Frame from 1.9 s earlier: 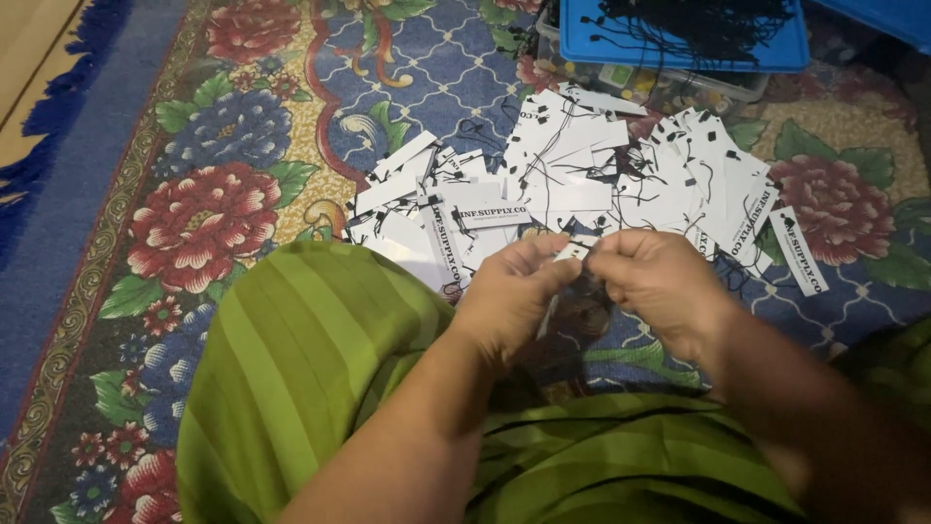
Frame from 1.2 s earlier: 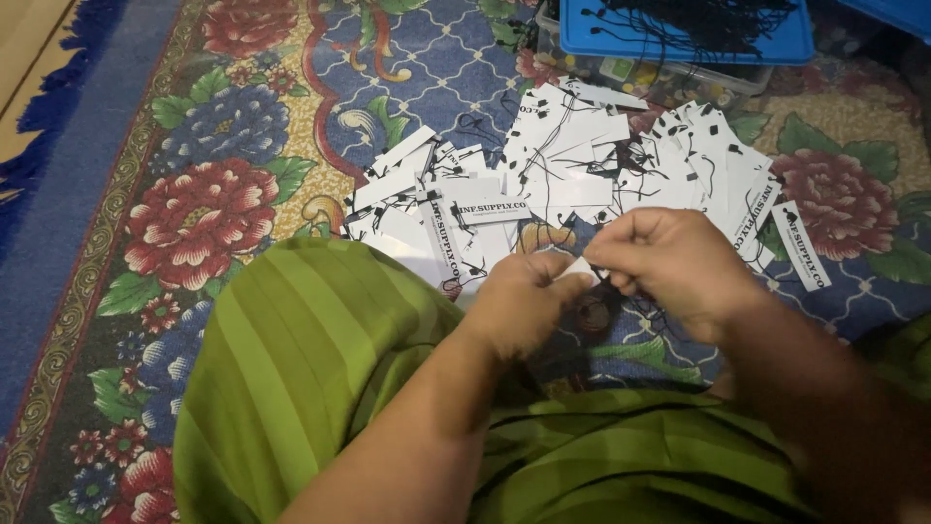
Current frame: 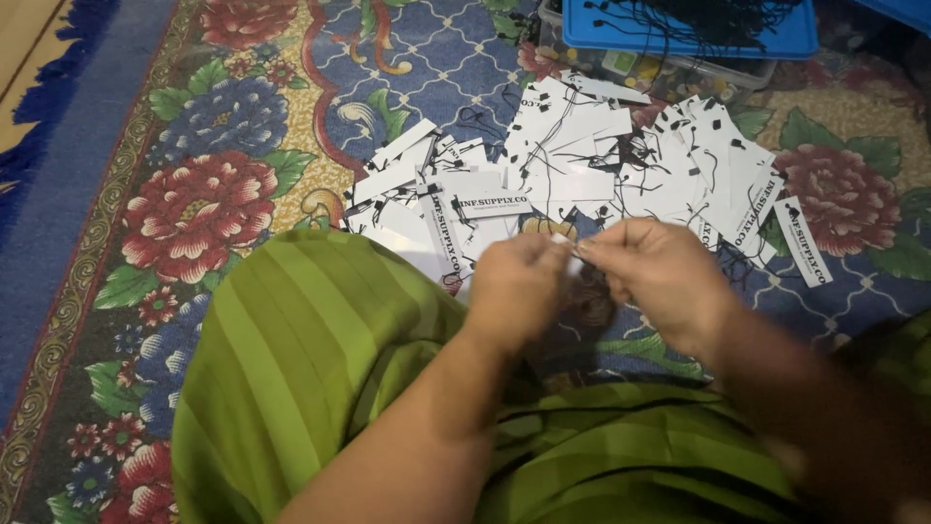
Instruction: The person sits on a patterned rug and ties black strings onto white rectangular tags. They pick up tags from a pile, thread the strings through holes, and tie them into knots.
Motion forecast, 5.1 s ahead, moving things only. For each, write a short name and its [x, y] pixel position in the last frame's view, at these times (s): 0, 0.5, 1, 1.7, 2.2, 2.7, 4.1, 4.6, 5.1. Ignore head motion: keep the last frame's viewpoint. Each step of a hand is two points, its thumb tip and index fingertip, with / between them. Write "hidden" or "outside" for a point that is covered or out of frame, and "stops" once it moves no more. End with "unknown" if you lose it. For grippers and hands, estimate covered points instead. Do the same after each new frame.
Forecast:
white tag with black string: [567, 265] [553, 247] [554, 251] [559, 245] [544, 247] [477, 197] [479, 229] stops
white tag with black string: hidden hidden hidden hidden hidden [640, 238] [675, 303] [672, 322] [666, 322]
left hand: [573, 251]/[572, 264] [553, 243]/[557, 256] [549, 248]/[551, 255] [559, 249]/[558, 256] [544, 243]/[538, 254] [490, 195]/[457, 180] [668, 265]/[624, 238] [651, 281]/[640, 293] [647, 276]/[633, 288]
right hand: [587, 245]/[586, 264] [583, 263]/[558, 228] [576, 266]/[556, 238] [571, 265]/[568, 261] [556, 270]/[557, 273] [634, 247]/[659, 240] [662, 288]/[652, 287] [654, 294]/[646, 255] [662, 282]/[662, 293]

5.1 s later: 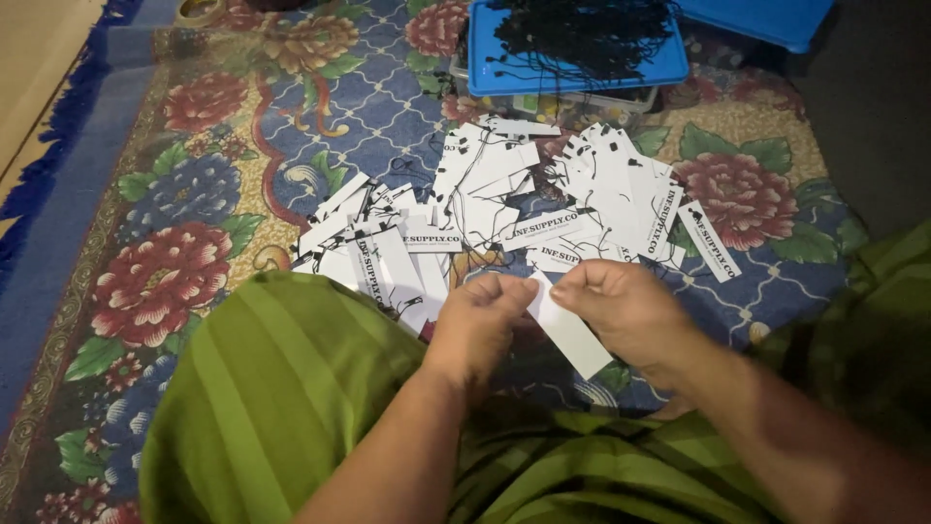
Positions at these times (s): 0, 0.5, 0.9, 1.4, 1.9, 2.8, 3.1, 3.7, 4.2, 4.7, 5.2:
white tag with black string: [567, 326] [523, 316] [535, 343] [521, 343] [518, 334] [528, 329] [522, 324] [535, 338] stops
left hand: [540, 286]/[537, 299] [525, 285]/[529, 284] [563, 280]/[545, 278] [549, 304]/[550, 291] [527, 290]/[530, 275] [541, 278]/[553, 297] [534, 277]/[544, 290] [534, 283]/[545, 302] [528, 271]/[520, 279] [533, 278]/[537, 292] [538, 274]/[558, 294]
right hand: [560, 290]/[563, 300] [533, 297]/[530, 297] [547, 301]/[541, 309] [543, 310]/[541, 315] [543, 292]/[537, 299] [533, 294]/[530, 296] [544, 290]/[538, 288] [537, 291]/[528, 293] [537, 287]/[531, 294] [540, 289]/[538, 292] [527, 284]/[527, 294]

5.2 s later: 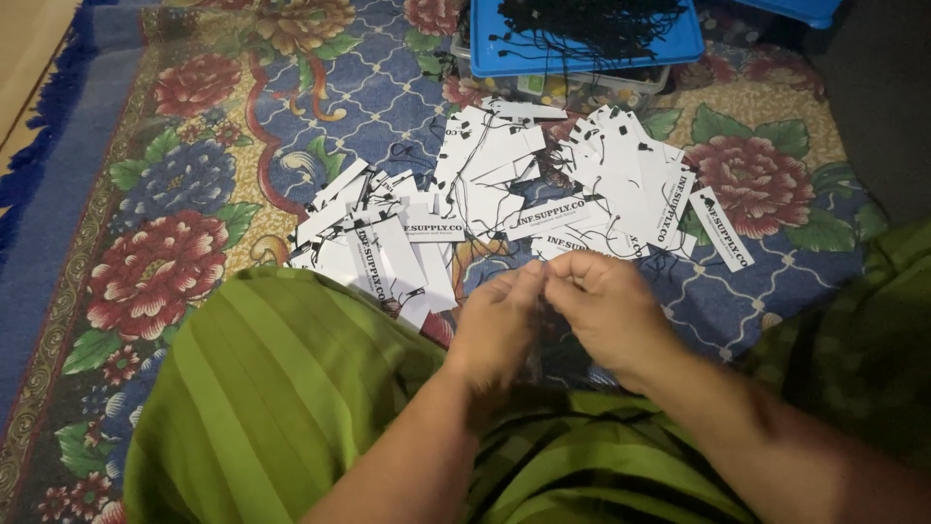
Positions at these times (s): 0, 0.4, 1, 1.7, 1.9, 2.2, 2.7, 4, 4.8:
white tag with black string: hidden hidden hidden hidden hidden hidden hidden [553, 278] [565, 264]
left hand: [545, 266]/[565, 286] [533, 267]/[543, 275] [530, 263]/[548, 278] [526, 278]/[532, 293] [535, 270]/[547, 284] [542, 278]/[542, 274] [548, 313]/[554, 306] [548, 284]/[549, 286] [540, 272]/[517, 260]
right hand: [533, 276]/[533, 287] [550, 279]/[543, 283] [546, 287]/[540, 288] [533, 289]/[528, 281] [540, 287]/[535, 292] [555, 281]/[551, 288] [560, 280]/[557, 279] [548, 277]/[525, 275] [559, 268]/[538, 265]

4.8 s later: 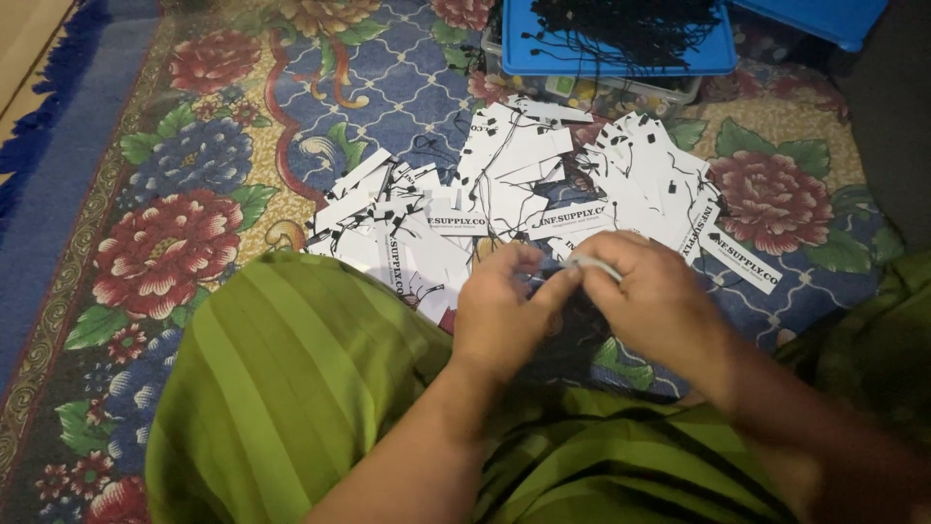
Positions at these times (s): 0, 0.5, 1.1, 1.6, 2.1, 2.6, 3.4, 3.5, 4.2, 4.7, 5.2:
white tag with black string: [596, 268] [582, 283] [622, 276] [565, 283] [587, 345] [554, 309] [541, 273] [547, 289] [559, 292] [554, 277] [546, 303]
left hand: [571, 275]/[545, 261] [551, 291]/[550, 287] [561, 283]/[565, 286] [557, 256]/[563, 268] [574, 295]/[582, 315] [563, 281]/[573, 280] [558, 281]/[539, 249] [542, 262]/[546, 251] [564, 267]/[562, 274] [567, 279]/[554, 271] [536, 253]/[553, 255]
right hand: [590, 272]/[569, 268] [579, 296]/[563, 292] [617, 232]/[607, 232] [556, 292]/[547, 267] [594, 263]/[562, 284] [580, 269]/[575, 273] [560, 276]/[572, 283] [565, 271]/[570, 275] [570, 268]/[568, 272] [572, 276]/[570, 277] [575, 265]/[575, 273]

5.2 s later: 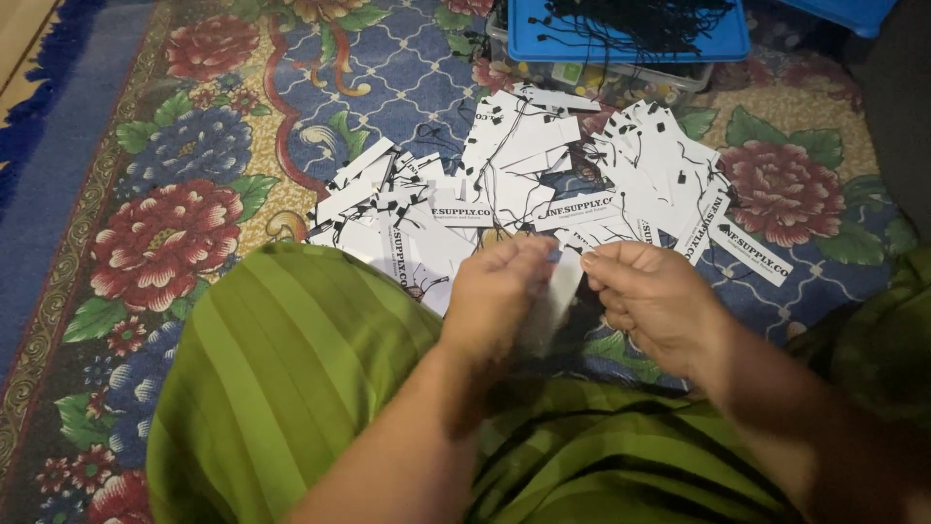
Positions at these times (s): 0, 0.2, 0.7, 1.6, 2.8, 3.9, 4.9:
white tag with black string: [553, 298] [569, 309] [550, 275] [552, 301] [434, 228] [444, 236] [444, 236]
white tag with black string: hidden hidden hidden hidden hidden [628, 334] [572, 325]
left hand: [543, 248]/[560, 250] [582, 271]/[598, 278] [556, 267]/[552, 268] [590, 315]/[564, 307] [469, 220]/[405, 209] [587, 302]/[599, 284] [598, 282]/[585, 271]
right hand: [583, 260]/[582, 268] [582, 255]/[578, 266] [584, 277]/[577, 284] [567, 292]/[565, 298] [614, 291]/[620, 269] [627, 275]/[614, 261] [590, 284]/[581, 284]

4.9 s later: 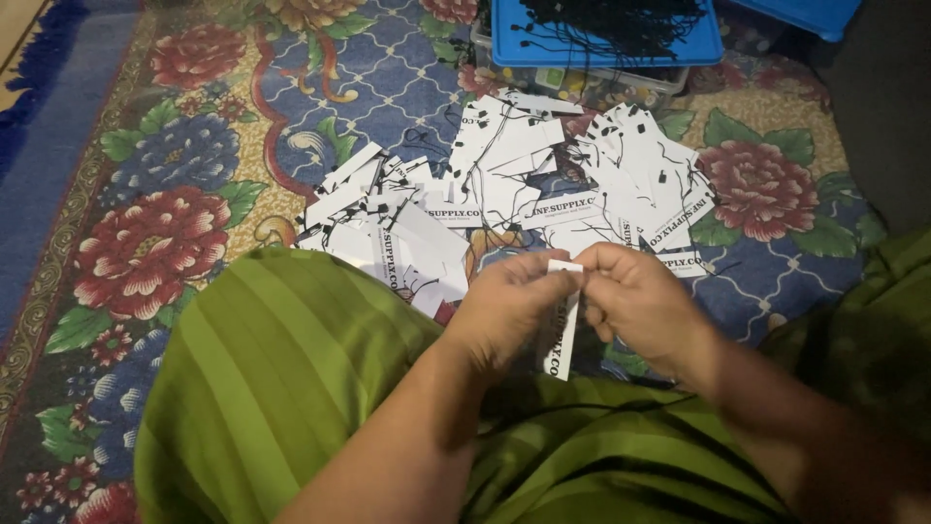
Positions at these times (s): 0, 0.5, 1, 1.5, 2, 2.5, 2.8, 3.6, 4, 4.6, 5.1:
white tag with black string: [560, 320] [533, 308] [547, 315] [535, 306] [545, 312] [538, 310] [546, 316] [552, 306] [543, 313] [544, 311] [527, 313]
left hand: [583, 276]/[572, 268] [558, 266]/[557, 271] [569, 260]/[585, 276] [536, 255]/[546, 261] [555, 278]/[556, 270] [548, 258]/[552, 274] [566, 255]/[574, 290] [568, 235]/[578, 277] [548, 255]/[545, 290] [554, 247]/[568, 275] [539, 252]/[544, 256]
right hand: [576, 280]/[568, 280] [563, 269]/[558, 273] [555, 269]/[551, 266] [564, 257]/[562, 262] [549, 272]/[544, 271] [558, 265]/[552, 272] [549, 275]/[540, 275] [567, 262]/[562, 265] [558, 269]/[551, 268] stops

